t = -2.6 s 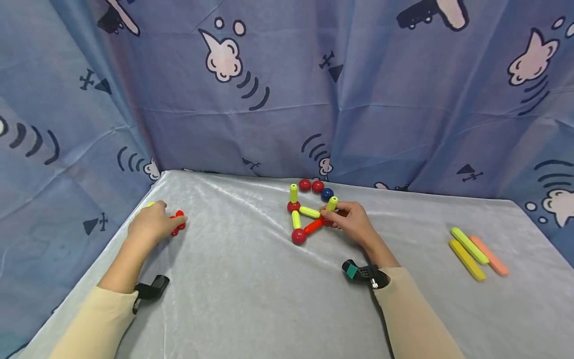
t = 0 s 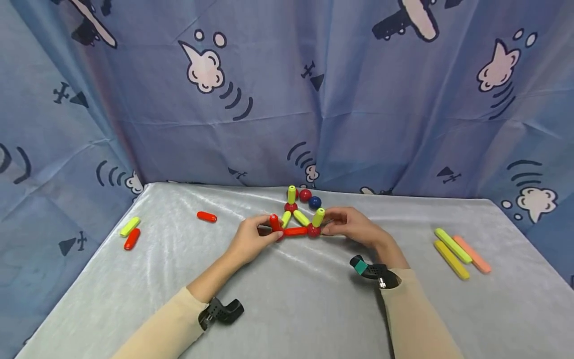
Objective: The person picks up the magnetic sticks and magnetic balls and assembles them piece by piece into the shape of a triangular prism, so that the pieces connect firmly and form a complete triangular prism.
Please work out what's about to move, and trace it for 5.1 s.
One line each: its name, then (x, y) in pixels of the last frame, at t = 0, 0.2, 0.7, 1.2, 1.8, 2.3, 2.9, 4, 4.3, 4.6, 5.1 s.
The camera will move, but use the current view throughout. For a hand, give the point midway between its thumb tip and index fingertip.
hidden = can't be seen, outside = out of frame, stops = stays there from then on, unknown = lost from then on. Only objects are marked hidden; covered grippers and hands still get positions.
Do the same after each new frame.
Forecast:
blue magnetic ball: (315, 202) (315, 202) (314, 201) (306, 177) (293, 180) stops
red magnetic ball: (305, 195) (305, 195) (305, 195) (305, 195) (305, 195) (305, 195) (309, 188) (320, 206) (318, 211) stops
right hand: (329, 222) (334, 208) (321, 200) (313, 175) (299, 178) (314, 180) (316, 188) (326, 204) (325, 209) (320, 206) (320, 191)

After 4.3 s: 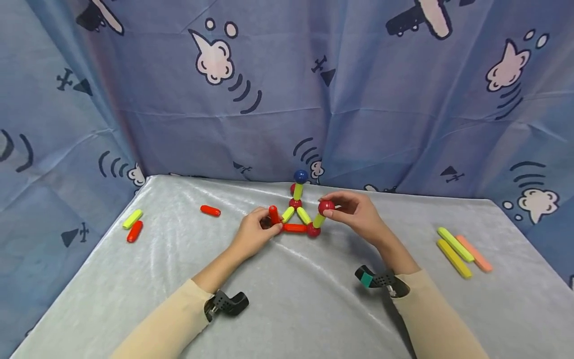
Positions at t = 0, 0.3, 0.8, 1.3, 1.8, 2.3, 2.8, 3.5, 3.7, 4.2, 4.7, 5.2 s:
short red magnetic stick: (211, 210) (211, 210) (211, 210) (211, 210) (211, 210) (211, 210) (211, 210) (211, 210) (211, 210) (213, 210) (251, 185) (284, 185)
red magnetic ball: (293, 188) (293, 188) (293, 188) (294, 189) (308, 187) (314, 174) (282, 198) (279, 205) stops
left hand: (291, 223) (292, 222) (293, 225) (293, 226) (293, 219) (292, 216) (292, 216) (292, 218) (280, 211) (228, 207) (264, 183) (296, 183)
right hand: (331, 206) (327, 203) (326, 188) (308, 191) (316, 188) (321, 175) (290, 201) (293, 196) (310, 185) (322, 174) (317, 171) (316, 171)

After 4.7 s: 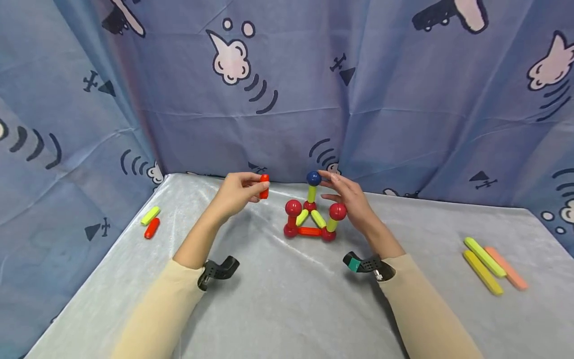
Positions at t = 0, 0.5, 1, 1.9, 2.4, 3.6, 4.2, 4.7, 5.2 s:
short red magnetic stick: (265, 186) (299, 187) (304, 195) (304, 193) (305, 189) (306, 191) stops
short red magnetic stick: (152, 228) (152, 228) (152, 228) (152, 228) (152, 228) hidden (173, 213) (281, 198) (303, 206)
red magnetic ball: (293, 207) (293, 207) (293, 207) (296, 207) (286, 196) (289, 198) (289, 198) (291, 199) hidden
left hand: (278, 185) (311, 186) (316, 197) (303, 226) (303, 222) (184, 210) (189, 212) (294, 201) (318, 210)
right hand: (334, 174) (333, 174) (333, 174) (340, 221) (333, 241) stops

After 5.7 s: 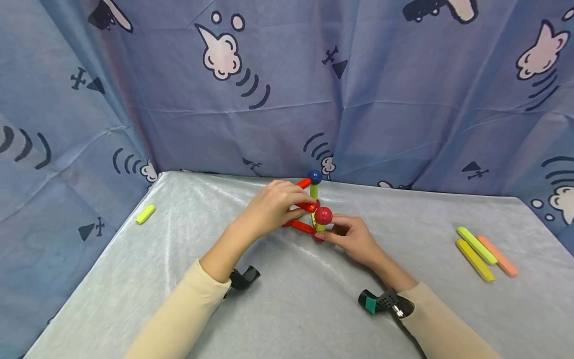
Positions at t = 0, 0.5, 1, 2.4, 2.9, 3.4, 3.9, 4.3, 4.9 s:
short red magnetic stick: (285, 207) (285, 206) (280, 204) hidden hidden hidden hidden hidden (308, 197)
short red magnetic stick: (304, 183) (304, 183) (300, 187) (303, 195) (306, 195) (306, 196) (306, 199) (306, 200) (323, 194)
short red magnetic stick: (306, 206) (304, 205) (291, 205) hidden hidden hidden hidden (287, 201) (302, 192)
short lime magnetic stick: (145, 213) (145, 213) hidden (293, 215) (307, 216) (308, 214) (302, 215) (303, 216) (313, 207)
blue magnetic ball: (316, 177) (315, 176) (319, 184) (323, 201) (326, 201) (325, 208) (323, 212) (322, 212) (334, 209)
red magnetic ball: (323, 215) (322, 216) (302, 222) hidden hidden hidden hidden (280, 222) (290, 205)
red magnetic ball: hidden hidden (281, 191) (284, 189) (287, 188) (289, 187) (291, 187) (290, 188) (314, 181)
left hand: (320, 209) (308, 203) (180, 198) (309, 214) (324, 213) (325, 213) (320, 216) (305, 219) (308, 209)
right hand: (327, 231) (326, 233) (313, 238) (322, 225) (324, 224) (327, 230) (327, 230) (324, 232) (336, 231)

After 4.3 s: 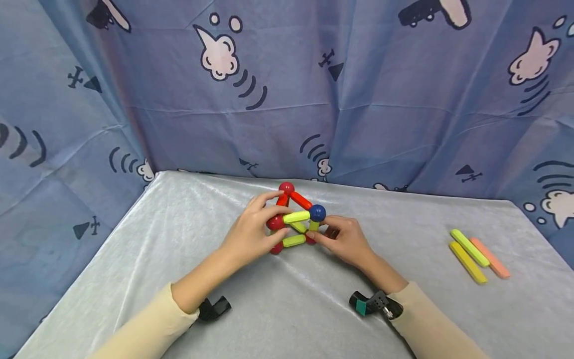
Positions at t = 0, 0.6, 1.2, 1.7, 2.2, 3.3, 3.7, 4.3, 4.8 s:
magnetic stick-and-ball frame: (296, 223) (306, 216) (320, 214) stops
short red magnetic stick: hidden (304, 198) (317, 197) stops
short red magnetic stick: (301, 200) (318, 195) (331, 193) stops
short red magnetic stick: (283, 201) (298, 193) (312, 192) stops
short lime magnetic stick: (297, 216) (307, 207) (326, 208) (328, 208) (326, 206) (327, 207) (325, 206) stops
blue magnetic ball: (317, 212) (329, 210) (345, 208) (347, 207) (345, 207) (345, 207) (345, 207) (345, 209) (342, 211)
red magnetic ball: (275, 222) (285, 206) (302, 206) (303, 206) (302, 205) stops
red magnetic ball: (286, 188) (310, 182) (321, 180) stops
long yellow magnetic stick: (468, 262) (468, 262) (468, 262) (468, 262) (427, 237) (319, 221) stops
left hand: (301, 220) (304, 210) (319, 205) stops
right hand: (319, 233) (332, 232) (375, 233) (469, 247) (429, 233) (326, 222) unknown

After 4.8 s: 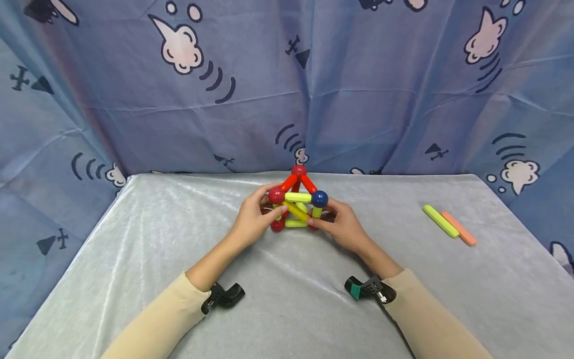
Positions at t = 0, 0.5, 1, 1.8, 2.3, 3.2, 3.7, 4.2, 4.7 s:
short red magnetic stick: (297, 186) (297, 186) (290, 188) (279, 191) (285, 206) (286, 208) stops
short red magnetic stick: (309, 184) (309, 184) (309, 180) (298, 173) (292, 178) stops
short red magnetic stick: (289, 183) (289, 183) (290, 182) (293, 187) (305, 190) stops
short lime magnetic stick: (298, 197) (299, 197) (305, 194) (312, 182) (312, 177) stops
blue magnetic ball: (319, 199) (321, 198) (325, 191) (317, 169) (300, 166) (297, 166) stops
red magnetic ball: (276, 195) (277, 195) (283, 197) (309, 198) (326, 190) stops
red magnetic ball: (299, 172) (299, 171) (296, 169) (279, 176) (284, 191) (286, 194) stops
long lime magnetic stick: (441, 221) (441, 221) (441, 221) (441, 221) (441, 221) (441, 221) (440, 221) (426, 213) (401, 189)
left hand: (295, 196) (296, 196) (298, 194) (286, 185) (294, 193) (297, 194) stops
right hand: (318, 214) (318, 215) (326, 211) (318, 207) (328, 208) (382, 188) (445, 207) (430, 204) (405, 179)

